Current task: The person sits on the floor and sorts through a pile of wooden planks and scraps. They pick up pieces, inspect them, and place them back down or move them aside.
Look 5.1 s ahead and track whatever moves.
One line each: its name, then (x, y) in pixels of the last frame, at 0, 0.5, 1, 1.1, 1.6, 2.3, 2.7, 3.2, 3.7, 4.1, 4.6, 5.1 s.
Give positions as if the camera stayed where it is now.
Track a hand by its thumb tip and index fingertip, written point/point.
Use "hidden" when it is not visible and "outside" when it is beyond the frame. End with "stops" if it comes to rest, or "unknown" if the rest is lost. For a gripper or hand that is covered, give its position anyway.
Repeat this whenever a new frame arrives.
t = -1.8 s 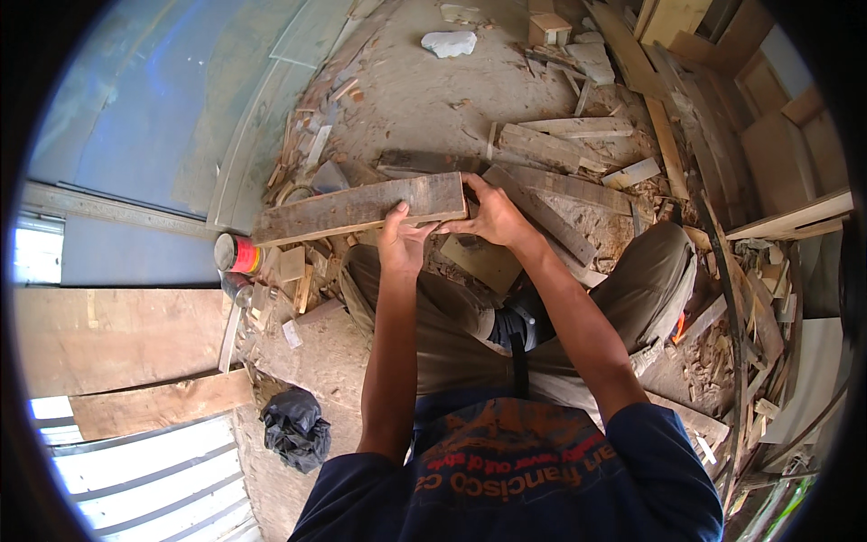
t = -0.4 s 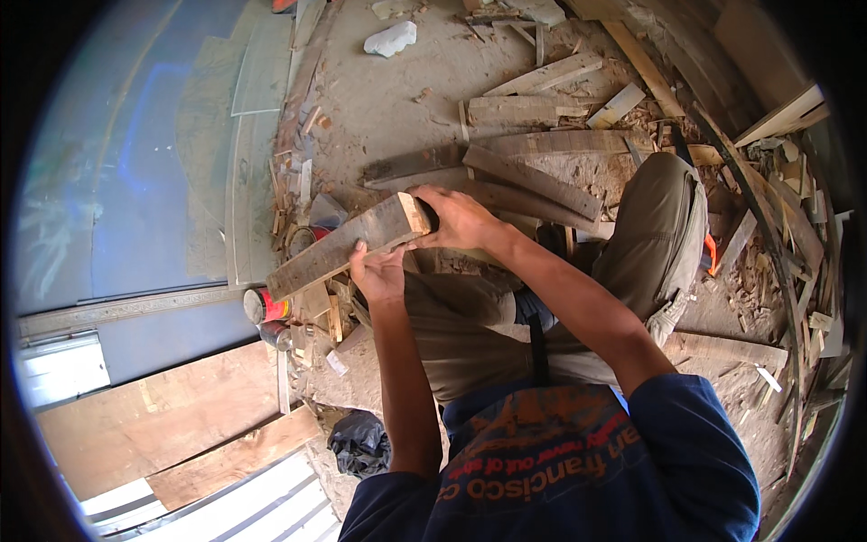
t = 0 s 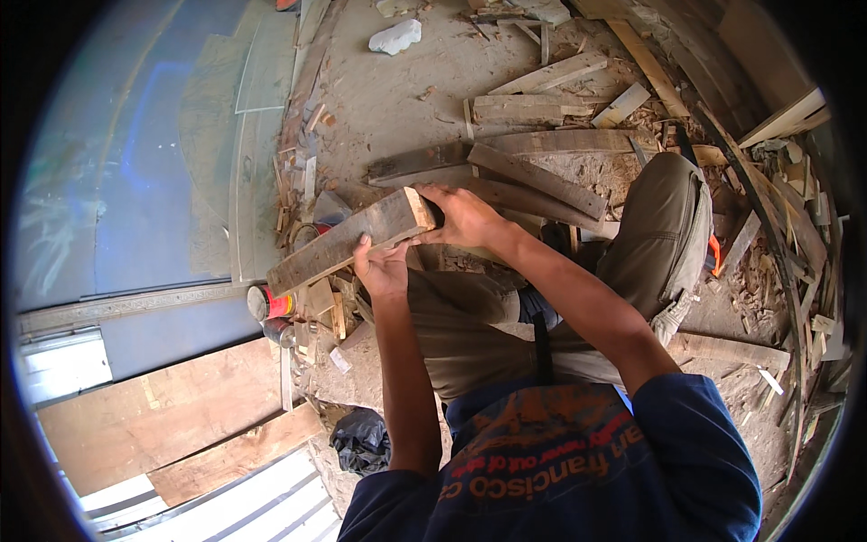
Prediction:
weathered gray-brown wooden beam: (349, 240) (349, 240) (357, 231) (359, 234) (358, 260) (360, 264) (361, 261) (409, 158) (377, 212) (364, 255) (371, 253) (317, 191)
thick brown beam with pale band: (433, 214) hidden hidden hidden hidden hidden hidden (506, 177) (481, 209) (457, 222) (445, 224) (530, 130)
left hand: (361, 238)/(369, 217) (379, 227)/(387, 203) (408, 212)/(407, 194) (411, 212)/(408, 195) (418, 229)/(405, 212) (460, 232)/(437, 208) (479, 230)/(454, 206) (484, 227)/(470, 211) (473, 201)/(453, 135) (426, 236)/(399, 192) (407, 258)/(382, 215) (333, 193)/(302, 169)
right hand: (421, 243)/(420, 185) (415, 206)/(420, 170) (455, 185)/(447, 167) (459, 184)/(449, 166) (452, 191)/(443, 172) (447, 196)/(438, 175) (456, 188)/(445, 170) (552, 131)/(534, 114) (514, 147)/(506, 128) (469, 162)/(424, 171) (431, 253)/(432, 198) (530, 90)/(544, 76)

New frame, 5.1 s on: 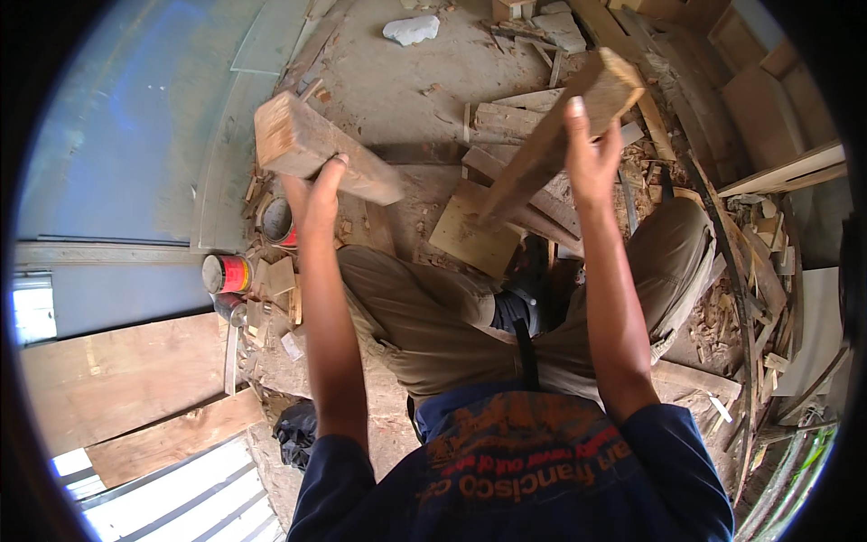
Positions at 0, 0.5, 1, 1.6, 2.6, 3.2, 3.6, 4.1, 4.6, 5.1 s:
weathered gray-brown wooden beam: (329, 152) (460, 217) (464, 226) (502, 197) (476, 218) (486, 219) stops
thick brown beam with pale band: (558, 141) (582, 215) (591, 219) (620, 242) (593, 237) (532, 255) (420, 239) (379, 236) stops
orange-brown wooden plank: (539, 221) (539, 221) (539, 221) (539, 221) (539, 221) (539, 221) (539, 221) (539, 221) (531, 183) (521, 183)
brown plank with blue-black face: (522, 184) (522, 184) (522, 184) (532, 156) (540, 163) stops
left hand: (346, 158)/(316, 125) (409, 219)/(411, 211) (411, 220)/(415, 222) (452, 197)/(458, 201) (436, 213)/(433, 213) (518, 285)/(536, 236) (450, 247)/(430, 222) (365, 239)/(352, 230) stops
right hand: (572, 106)/(581, 97) (618, 131)/(608, 134) (649, 131)/(632, 130) (684, 182)/(667, 176) (654, 163)/(640, 159) (565, 156)/(535, 162) (497, 202)/(503, 211) (566, 214)/(588, 215) (571, 205)/(585, 223) (572, 189)/(571, 204)

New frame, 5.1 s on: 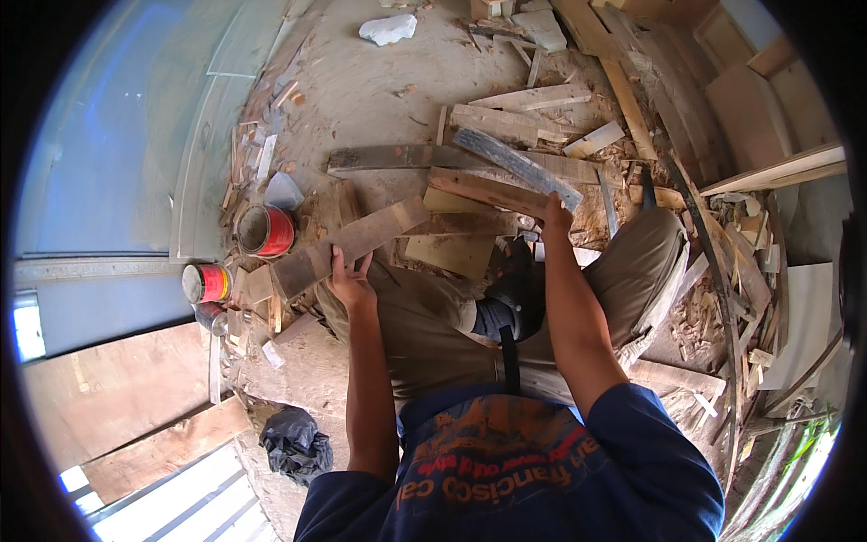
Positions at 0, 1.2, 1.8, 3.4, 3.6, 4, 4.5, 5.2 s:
thick brown beam with pale band: (351, 245) (341, 249) (341, 248) (338, 260) (341, 256) (336, 257) (323, 284) (316, 273)
orange-brown wooden plank: (490, 192) (443, 219) (447, 231) (442, 226) (432, 206) (422, 172) (418, 201) (431, 206)
left hand: (332, 251)/(328, 243) (331, 255)/(326, 243) (325, 257)/(321, 245) (312, 271)/(316, 254) (315, 268)/(317, 253) (313, 269)/(311, 256) (283, 322)/(291, 295) (277, 325)/(287, 294)
right hand: (546, 190)/(545, 204) (499, 189)/(513, 183) (495, 254)/(492, 223) (476, 245)/(469, 252) (484, 239)/(465, 244) (459, 242)/(454, 212) (461, 203)/(454, 177) (512, 206)/(509, 192)

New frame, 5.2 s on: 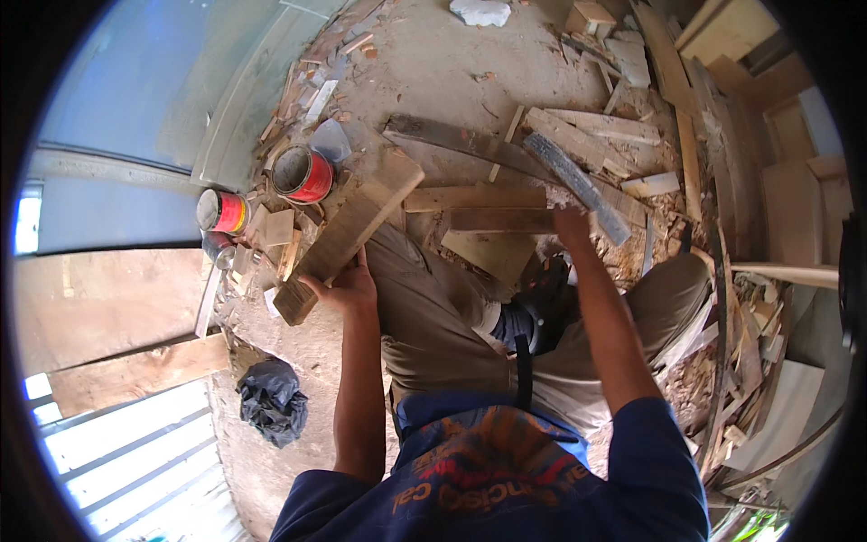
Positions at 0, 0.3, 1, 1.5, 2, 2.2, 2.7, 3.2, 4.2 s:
weathered gray-brown wooden beam: (504, 220) (504, 220) (504, 220) (504, 220) (504, 220) (504, 220) (504, 220) (504, 220) (536, 218)
thick brown beam with pale band: (349, 234) (322, 251) (219, 265) (217, 247) (214, 232) (249, 203) (274, 195) (260, 216) (323, 163)
orange-brown wooden plank: (477, 198) (459, 198) (467, 195) (483, 196) stops
narrow reddish-brown wooden plank: (389, 183) (389, 183) (389, 183) (389, 183) (408, 220) (431, 221) (447, 207) (446, 209) (473, 163)
left hand: (296, 279)/(311, 248) (273, 296)/(285, 259) (130, 289)/(155, 249) (193, 251)/(211, 238) (189, 225)/(201, 213) (215, 193)/(229, 182) (223, 187)/(246, 176) (207, 215)/(233, 205) (264, 144)/(283, 143)
right hand: (556, 221)/(556, 207) (503, 200)/(509, 187) (450, 206)/(454, 195) (391, 258)/(426, 232) (446, 227)/(425, 236) (469, 234)/(450, 242) (479, 258)/(480, 231) (482, 260)/(496, 228) (516, 240)/(531, 213)

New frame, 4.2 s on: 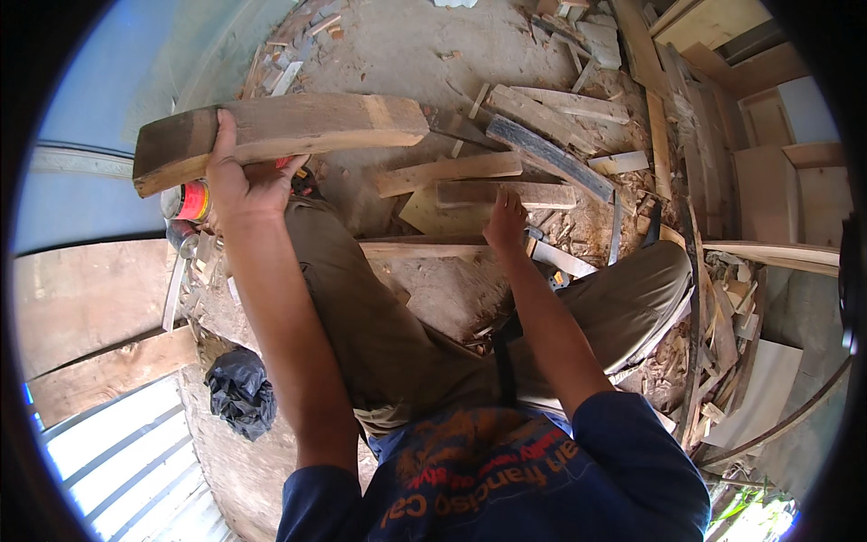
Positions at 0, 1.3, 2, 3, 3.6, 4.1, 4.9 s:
weathered gray-brown wooden beam: (505, 195) (525, 196) (515, 210) (539, 213) stops
thick brown beam with pale band: (284, 130) (268, 170) (304, 158) (288, 171) (296, 141) (366, 127) (374, 167)
orange-brown wooden plank: (447, 171) (447, 171) (447, 171) (448, 182) (511, 113) (567, 163) (543, 199)
left hand: (225, 110)/(246, 112) (199, 154)/(220, 152) (255, 125)/(265, 132) (202, 169)/(244, 164) (237, 121)/(259, 124) (384, 107)/(363, 105) (393, 161)/(377, 157)
right hand: (484, 217)/(500, 190) (491, 205)/(497, 182) (490, 207)/(492, 197) (456, 191)/(451, 170) (524, 105)/(490, 126) (516, 129)/(485, 138) (516, 192)/(514, 177)

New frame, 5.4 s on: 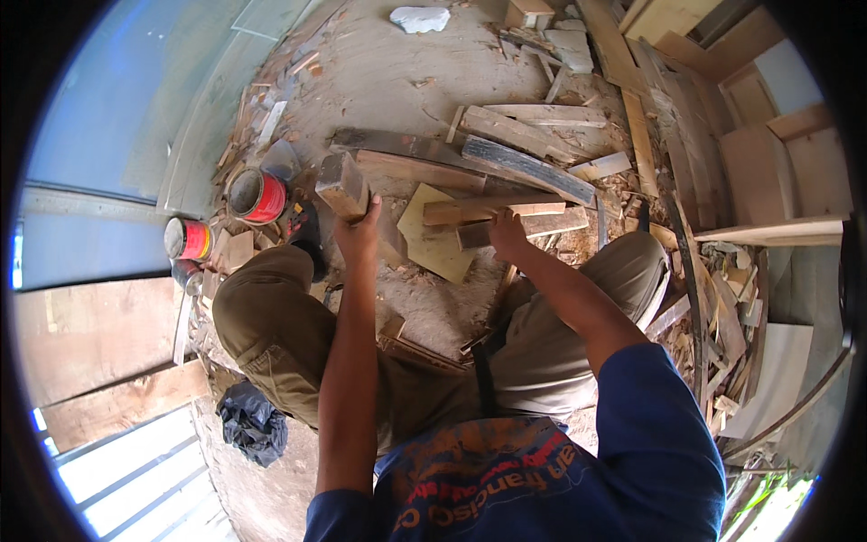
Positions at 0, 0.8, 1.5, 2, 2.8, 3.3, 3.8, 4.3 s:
weathered gray-brown wooden beam: (523, 228) (520, 231) (417, 248) (297, 306) (211, 377) (213, 396) (263, 333) (263, 334)
thick brown beam with pale band: (358, 203) (369, 215) (377, 184) (379, 186) (384, 203) (384, 213) (364, 203) (350, 217)
left hand: (377, 198)/(359, 192) (391, 208)/(373, 206) (394, 189)/(371, 178) (395, 191)/(370, 175) (408, 201)/(370, 169) (408, 202)/(367, 166) (389, 202)/(357, 174) (357, 205)/(334, 191)
right hand: (497, 255)/(496, 215) (495, 247)/(486, 220) (507, 128)/(481, 134) (456, 156)/(457, 121) (402, 195)/(367, 156) (400, 211)/(355, 179) (400, 188)/(367, 145) (422, 196)/(410, 150)

